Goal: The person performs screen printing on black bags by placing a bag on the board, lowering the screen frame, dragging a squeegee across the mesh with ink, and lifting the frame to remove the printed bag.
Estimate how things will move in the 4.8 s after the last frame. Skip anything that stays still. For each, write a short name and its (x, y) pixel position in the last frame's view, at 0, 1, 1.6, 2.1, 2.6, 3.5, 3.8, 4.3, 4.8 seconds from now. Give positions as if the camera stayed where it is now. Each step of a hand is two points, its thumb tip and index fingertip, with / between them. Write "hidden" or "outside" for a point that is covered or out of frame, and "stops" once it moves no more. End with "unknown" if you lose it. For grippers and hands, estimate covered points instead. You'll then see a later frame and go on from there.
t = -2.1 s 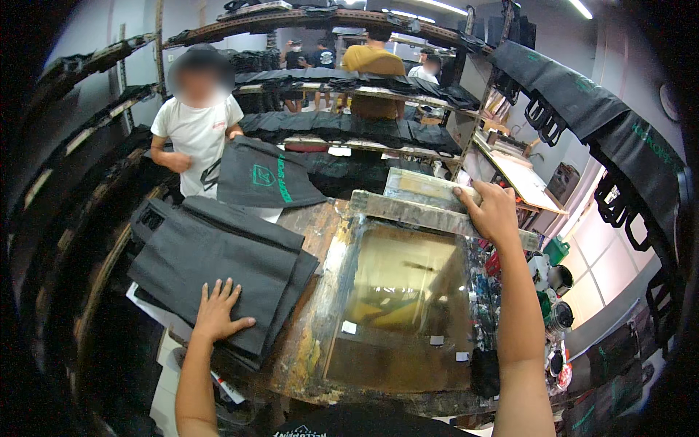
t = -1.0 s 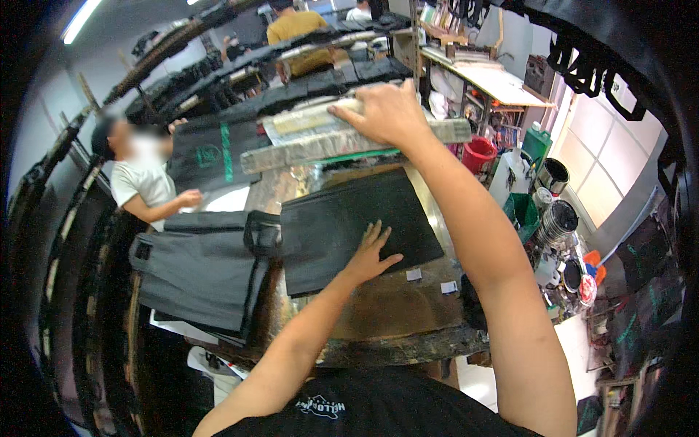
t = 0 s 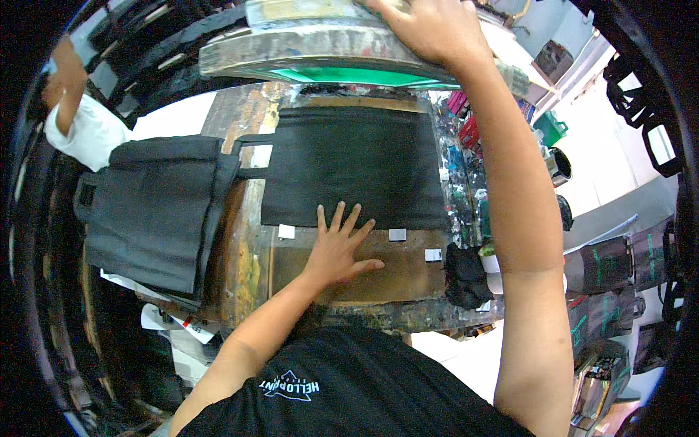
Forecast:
wooden screen frame with green mesh: (360, 66) (335, 152) (332, 150) (339, 160) (348, 150) stops
wooden squeegee: (328, 9) (350, 181) (356, 183) (351, 99) (345, 91) (349, 117) (352, 165) (352, 213) (341, 226)
black tote bag: (355, 167) (255, 156) stops
left hand: (380, 265)/(371, 220) (308, 243)/(266, 205) (310, 259)/(267, 214) (309, 260)/(264, 217) (304, 239)/(268, 195) (346, 127)/(325, 115) (347, 174)/(323, 159) (349, 230)/(322, 209) (295, 252)/(274, 231)
right hand: outside/(406, 13) (390, 199)/(394, 169) (396, 199)/(395, 171) (379, 112)/(374, 83) (370, 101)/(371, 76) (371, 133)/(373, 114) (379, 180)/(377, 161) (384, 233)/(379, 210) (369, 242)/(365, 220)

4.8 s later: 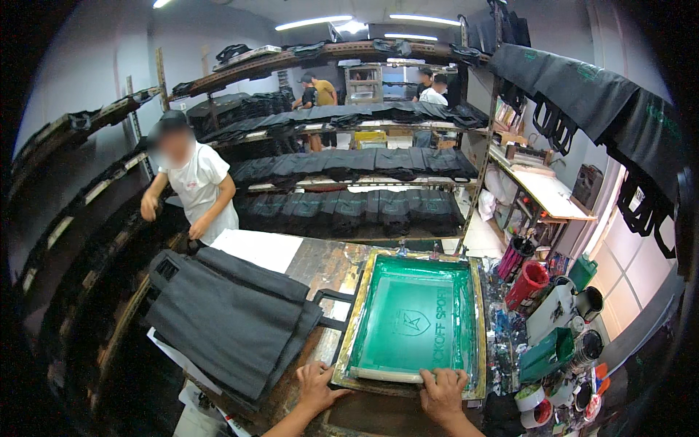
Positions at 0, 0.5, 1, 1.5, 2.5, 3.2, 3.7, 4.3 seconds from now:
wooden screen frame with green mesh: (415, 319) (428, 296) (432, 280) (432, 277) (431, 276) (430, 276) (424, 267) (421, 263)
wooden squeegee: (399, 377) (408, 324) (422, 243) (424, 241) (419, 240) (422, 240) (423, 229) (424, 224)
black tote bag: (333, 310) (333, 310) (408, 339) (412, 331) (250, 330) (235, 331) (256, 216) (256, 216)
left hand: (352, 392)/(337, 372) (348, 347)/(321, 319) (341, 357)/(322, 337) (349, 344)/(344, 330) (180, 249)/(187, 242) (152, 283)/(143, 276) (333, 410)/(327, 394) (269, 378)/(249, 345)
right hand: (421, 392)/(420, 374) (426, 340)/(445, 312) (435, 246)/(457, 235) (435, 242)/(458, 233) (439, 241)/(462, 232) (441, 243)/(463, 233) (447, 232)/(468, 218) (453, 224)/(471, 207)

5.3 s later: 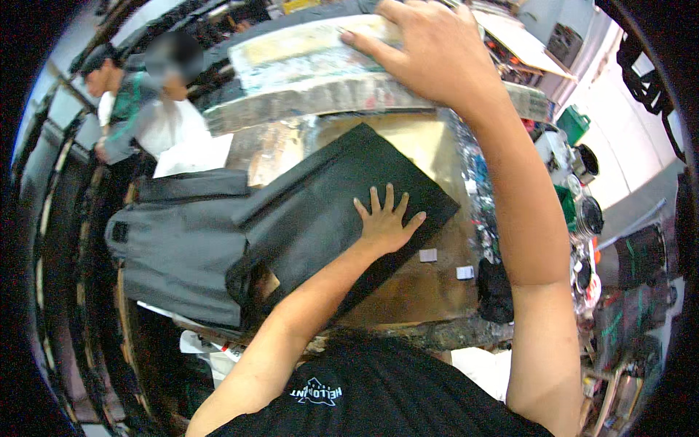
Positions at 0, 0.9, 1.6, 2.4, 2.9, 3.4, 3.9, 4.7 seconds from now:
wooden screen frame with green mesh: (371, 96) (368, 98) (357, 154) (381, 202) (378, 191) (375, 183) stops
wooden squeegee: (333, 52) hidden (359, 179) (367, 180) (364, 106) (368, 105) (367, 120) (374, 233)
black tote bag: (344, 219) (378, 191) (272, 178) stops
left hand: (421, 220)/(403, 194) (432, 240)/(426, 204) (315, 242)/(289, 202) (335, 286)/(292, 243) (330, 290)/(296, 255) (365, 112)/(342, 86) (361, 123)/(336, 117) (368, 246)/(340, 233)
right hand: (354, 46)/(400, 45) (346, 21)/(393, 26) (401, 196)/(405, 153) (403, 193)/(399, 165) (390, 117)/(385, 88) (390, 114)/(386, 94) (390, 127)/(387, 106) (406, 240)/(400, 224)

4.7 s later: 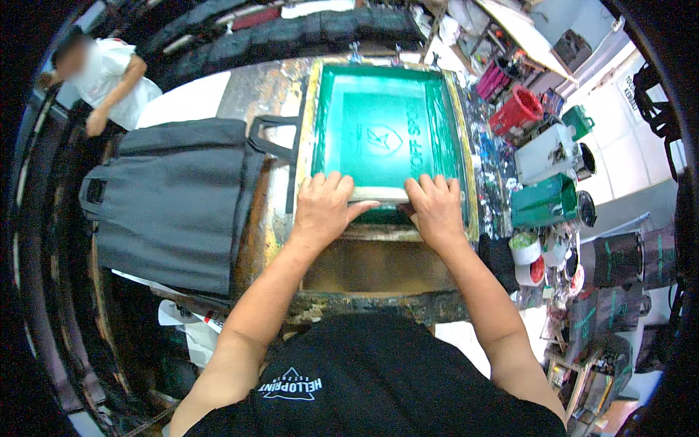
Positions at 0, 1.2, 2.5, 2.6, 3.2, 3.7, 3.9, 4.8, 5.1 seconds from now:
wooden screen frame with green mesh: (384, 144) (407, 63) (400, 33) (400, 34) (398, 32) (404, 40) (405, 41) (423, 52) (421, 52)
wooden squeegee: (380, 196) (386, 14) outside outside outside outside outside outside outside
black tote bag: (275, 137) (390, 154) (189, 181) (183, 178) (109, 29) (109, 29) (109, 29) hidden hidden
black tote bag: (169, 216) (169, 216) hidden hidden (161, 215) (158, 209) (178, 188) (348, 171) (362, 150)
left hand: (373, 208)/(344, 193) (307, 204)/(277, 176) (101, 191)/(99, 182) (101, 193)/(97, 187) (229, 255)/(199, 215) (197, 223)/(193, 205) (233, 204)/(232, 182) (384, 260)/(382, 207) (383, 235)/(386, 186)
right hand: (411, 207)/(409, 189) (415, 9)/(455, 24) outside/(456, 0) outside/(455, 0) outside outside/(448, 1) outside/(450, 5) outside/(451, 13) outside/(450, 15)

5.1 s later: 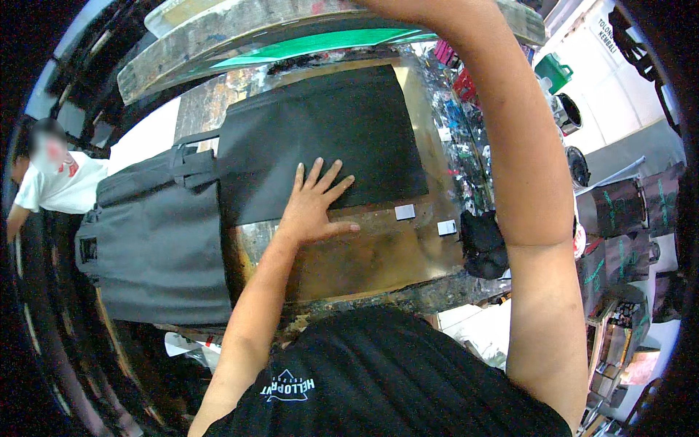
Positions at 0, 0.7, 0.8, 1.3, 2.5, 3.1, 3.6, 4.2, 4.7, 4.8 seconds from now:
wooden screen frame with green mesh: (328, 35) (319, 40) (315, 39) (289, 140) (337, 146) (341, 141) stops
wooden squeegee: (202, 9) (168, 22) (189, 31) (294, 94) (321, 71) (319, 63) (331, 83) (353, 207) (348, 218) (349, 219)
black tote bag: (322, 145) (345, 147) (347, 147) (225, 149) stops
left hand: (357, 232)/(351, 180) (395, 240)/(386, 182) (393, 241)/(386, 183) (239, 187)/(199, 150) (305, 263)/(261, 228) (313, 116)/(283, 84) (329, 88)/(297, 86) (351, 213)/(314, 211) (300, 252)/(262, 227) (297, 251)/(263, 228)
right hand: outside outside outside (331, 100)/(373, 57) (354, 78)/(348, 50) (351, 66)/(345, 42) (356, 93)/(352, 70) (387, 198)/(379, 186) (381, 226)/(370, 207) (382, 227)/(367, 207)

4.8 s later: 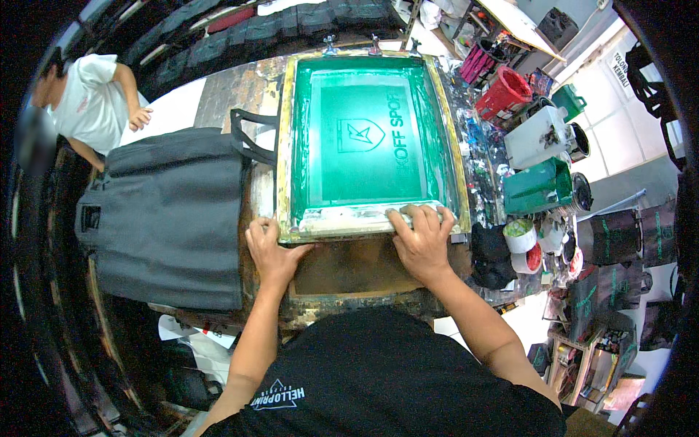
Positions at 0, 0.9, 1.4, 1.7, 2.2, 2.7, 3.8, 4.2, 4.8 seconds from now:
wooden screen frame with green mesh: (369, 142) (378, 43) (374, 38) (375, 38) (372, 33) (372, 35) (375, 37) stops
wooden squeegee: (369, 219) outside outside outside outside outside outside outside outside
black tote bag: (255, 135) (370, 147) (320, 143) (199, 178) (124, 125) (124, 125) hidden hidden hidden
black tote bag: (167, 229) (167, 229) (167, 229) (167, 229) (167, 229) (163, 231) (160, 216) (304, 197) (351, 201)
left hand: (309, 246)/(279, 219) (294, 199)/(264, 167) (197, 123)/(193, 102) (93, 186)/(91, 173) (224, 211)/(209, 203) (237, 223)/(218, 213) (219, 186)/(220, 176) (383, 163)/(378, 165) (363, 151)/(355, 115)
right hand: (400, 230)/(389, 209) outside outside outside outside outside outside outside outside

